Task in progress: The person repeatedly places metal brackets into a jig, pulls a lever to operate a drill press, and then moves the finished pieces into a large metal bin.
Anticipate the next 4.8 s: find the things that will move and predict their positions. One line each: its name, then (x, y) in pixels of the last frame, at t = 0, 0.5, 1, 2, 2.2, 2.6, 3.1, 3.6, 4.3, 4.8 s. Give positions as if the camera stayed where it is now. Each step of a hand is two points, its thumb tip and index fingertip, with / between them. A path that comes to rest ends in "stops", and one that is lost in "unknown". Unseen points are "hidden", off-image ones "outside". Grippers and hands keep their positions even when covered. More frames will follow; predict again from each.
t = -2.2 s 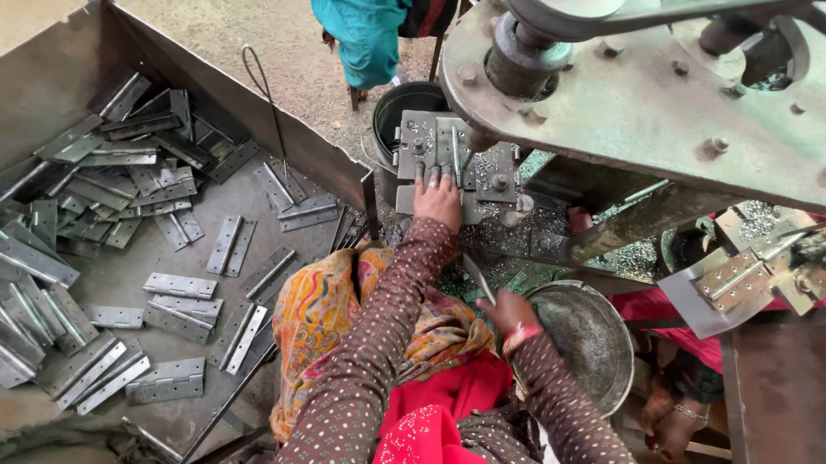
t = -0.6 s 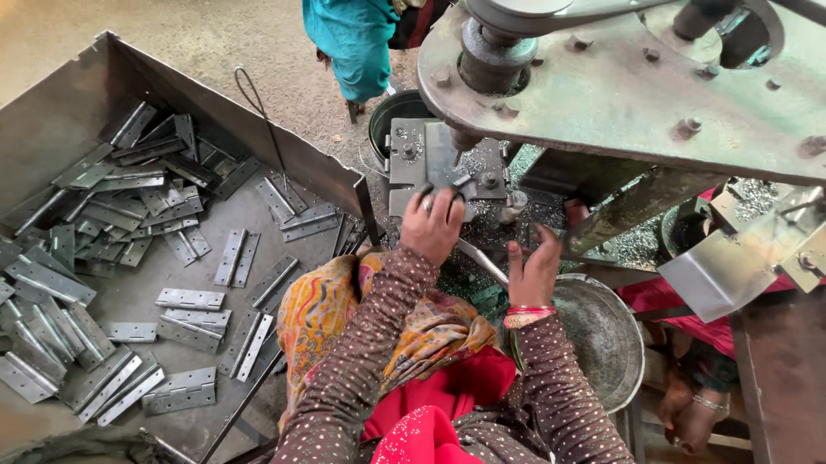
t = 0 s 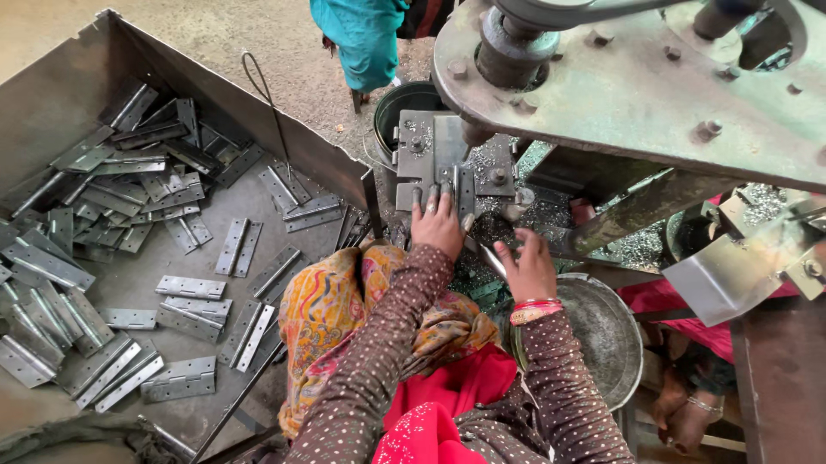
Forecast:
metal drill press lever: (488, 256) (479, 273) (480, 264) (486, 256) (480, 273) (479, 257) (494, 259) (491, 252) (483, 250) (482, 255)
steel hinge: (454, 195) (454, 182) (453, 155) (453, 149) (452, 150) (447, 136) stops
steel hinge: (188, 322) (188, 322) (188, 322) (188, 322) (188, 322) (188, 322) (188, 322) (185, 317) (296, 202) (447, 203)
left hand: (465, 218)/(447, 192) (453, 214)/(448, 199) (450, 199)/(446, 185) (454, 195)/(451, 181) (458, 194)/(451, 185) (449, 184)/(447, 181) (322, 213)/(314, 206) (207, 323)/(178, 320) (306, 214)/(298, 212) (471, 241)/(441, 208)
right hand: (495, 245)/(520, 231) (483, 301)/(502, 290) (483, 293)/(501, 287) (486, 284)/(504, 280) (482, 295)/(500, 295) (486, 284)/(506, 280) (496, 277)/(521, 278) (504, 274)/(526, 277) (485, 273)/(508, 269) (481, 279)/(504, 275)

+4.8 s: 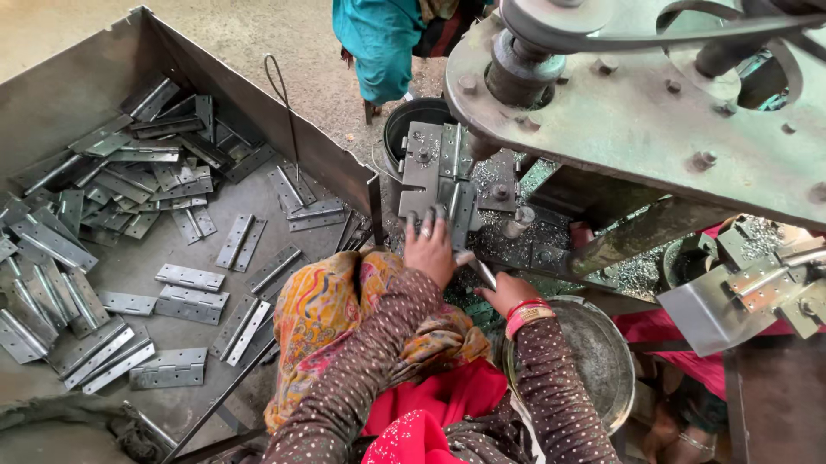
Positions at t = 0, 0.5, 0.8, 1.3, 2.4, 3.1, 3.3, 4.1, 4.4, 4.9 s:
steel hinge: (452, 213) (457, 195) (458, 188) (461, 190) (459, 174) (464, 161) (462, 152) (461, 158) (471, 229) (442, 204)
left hand: (471, 252)/(445, 218) (466, 227)/(448, 211) (463, 216)/(451, 202) (458, 221)/(453, 202) (461, 207)/(452, 194) (457, 208)/(454, 191) (456, 207)/(454, 196) (458, 205)/(455, 201) (466, 254)/(467, 236) (468, 212)/(464, 202)
right hand: (477, 291)/(500, 290) (479, 288)/(503, 289) (479, 290)/(504, 290) (481, 295)/(503, 296) (483, 284)/(504, 287) (480, 297)/(498, 302) (478, 305)/(498, 308) (494, 274)/(512, 276) (520, 250)/(545, 242) (529, 252)/(546, 245)

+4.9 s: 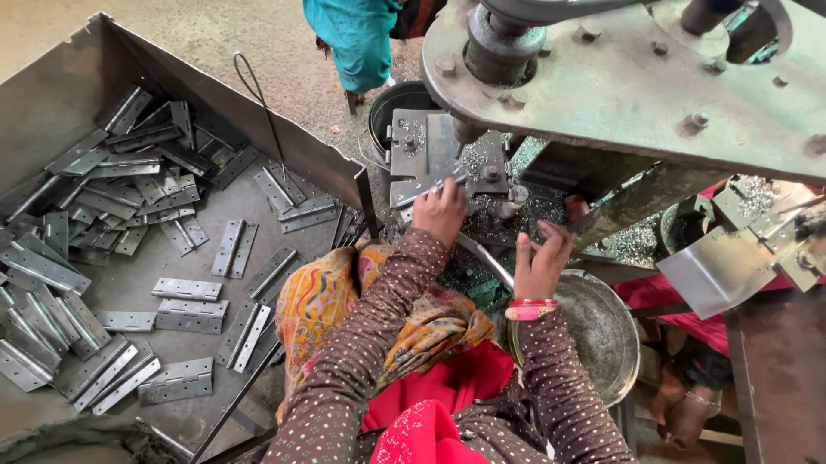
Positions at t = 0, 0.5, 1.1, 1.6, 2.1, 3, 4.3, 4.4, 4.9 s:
metal drill press lever: (485, 258) (485, 258) (475, 272) (474, 271) (475, 264) (476, 257) (484, 257) stops
steel hinge: (431, 195) (450, 197) (452, 185) (450, 168) (448, 143) (450, 134) stops
steel hinge: (246, 336) (246, 336) (246, 336) (246, 336) (246, 336) (246, 336) (430, 192) (439, 192) (455, 187)
left hand: (459, 199)/(454, 189) (467, 227)/(441, 201) (453, 219)/(443, 209) (450, 205)/(442, 190) (451, 191)/(447, 179) (335, 227)/(328, 208) (442, 221)/(427, 192) (450, 221)/(426, 194) (459, 215)/(449, 196)
right hand: (524, 234)/(541, 225) (502, 243)/(521, 233) (480, 301)/(497, 292) (482, 294)/(499, 292) (482, 288)/(501, 290) (487, 275)/(513, 278) stops

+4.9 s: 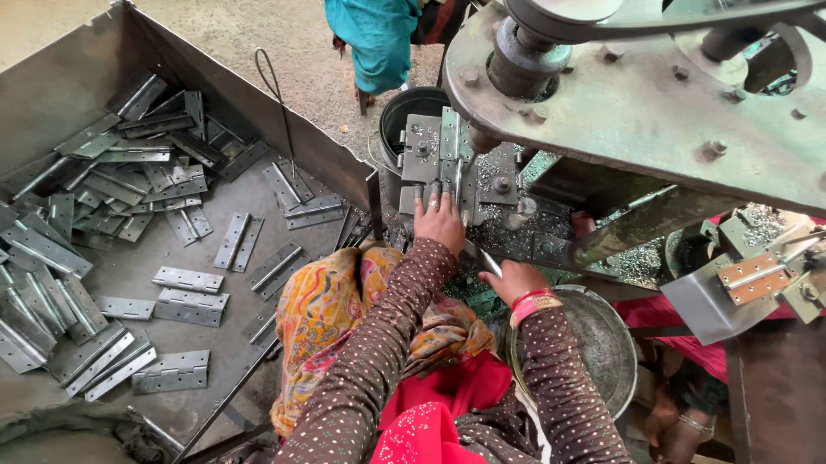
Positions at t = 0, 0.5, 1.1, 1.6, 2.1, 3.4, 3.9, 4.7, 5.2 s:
metal drill press lever: (484, 258) (485, 259) (487, 256) (483, 269) (480, 274) (492, 268) (486, 270) (482, 275) (480, 275)
steel hinge: (457, 188) (459, 183) (462, 160) (458, 155) (457, 141) (453, 199) (460, 182) (456, 191) (457, 168)
left hand: (459, 216)/(451, 197) (460, 222)/(452, 201) (459, 207)/(453, 190) (453, 198)/(452, 185) (449, 181)/(449, 175) (464, 225)/(445, 200) (459, 214)/(450, 196) (465, 214)/(450, 198) (455, 211)/(450, 192)
right hand: (484, 279)/(508, 280) (487, 287)/(507, 290) (488, 286)/(510, 286) (480, 291)/(505, 290) (479, 294)/(501, 297) (520, 244)/(537, 237) (480, 298)/(502, 288) (483, 297)/(502, 298) (483, 301)/(503, 299)

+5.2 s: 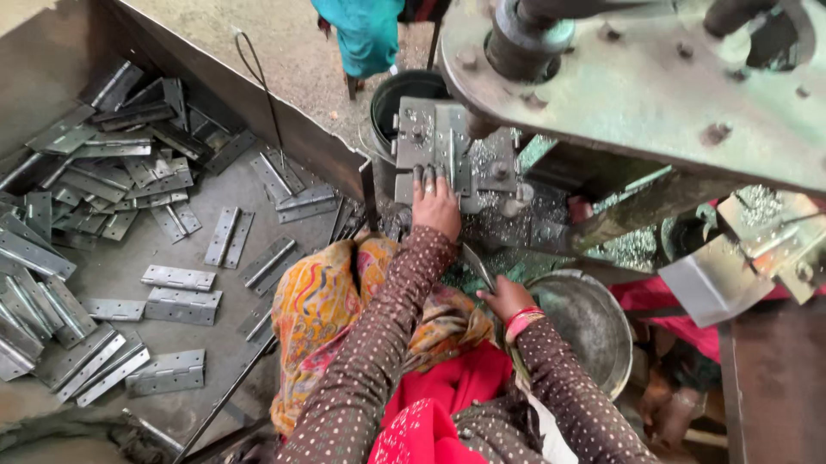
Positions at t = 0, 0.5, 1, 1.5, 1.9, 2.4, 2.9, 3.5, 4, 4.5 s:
metal drill press lever: (476, 264) (481, 252) (473, 267) (480, 265) (486, 249) (487, 246) (486, 245) (477, 244) stops
steel hinge: (452, 157) (452, 135) (449, 141) (454, 123) (443, 126) stops
steel hinge: (182, 305) (182, 305) (182, 305) (182, 305) (182, 305) (173, 300) (211, 316) (208, 278) (445, 183) (445, 186)
left hand: (449, 201)/(443, 181) (450, 188)/(447, 171) (448, 187)/(444, 174) (455, 169)/(450, 160) (346, 200)/(339, 194) (199, 287)/(187, 285) (210, 310)/(170, 300) (213, 283)/(216, 262) (460, 225)/(463, 201) (458, 212)/(441, 200)
right hand: (479, 290)/(499, 288) (481, 278)/(501, 276) (479, 284)/(498, 285) (482, 282)/(500, 283) (489, 270)/(513, 278) (496, 267)/(519, 277) (493, 266)/(516, 275) (480, 265)/(502, 265) (474, 275)/(496, 274) (474, 268)/(499, 267)

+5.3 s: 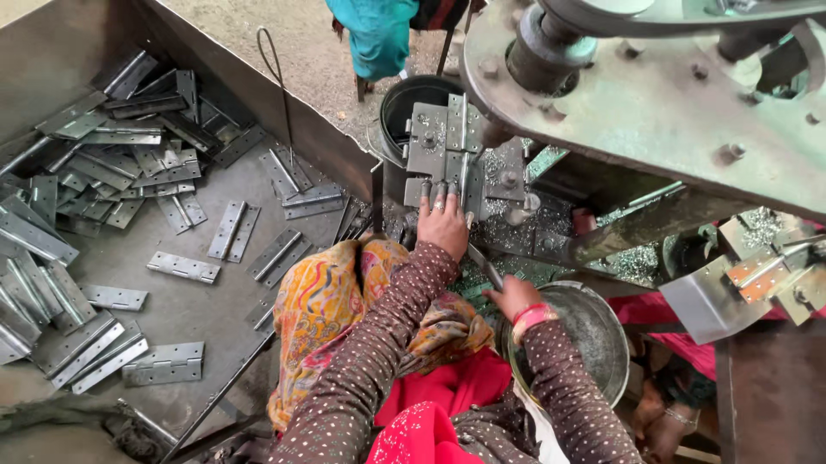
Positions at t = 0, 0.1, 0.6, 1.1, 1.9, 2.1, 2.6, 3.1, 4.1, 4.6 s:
steel hinge: (465, 182) (463, 176) (459, 157) (459, 156) (462, 135) (461, 136) (465, 203) (461, 192) (463, 180) (462, 156)
left hand: (460, 216)/(453, 202) (464, 209)/(455, 194) (455, 203)/(450, 187) (454, 207)/(448, 190) (455, 181)/(453, 171) (454, 176)/(452, 168) (465, 236)/(464, 218) (482, 207)/(480, 195) (466, 210)/(454, 192) (464, 191)/(453, 173)
right hand: (484, 287)/(504, 286) (487, 278)/(509, 279) (480, 281)/(502, 281) (476, 294)/(496, 295) (483, 278)/(507, 281) (479, 293)/(499, 299) (513, 247)/(529, 243) (551, 252)/(548, 244) (479, 296)/(500, 286) (482, 286)/(501, 281)

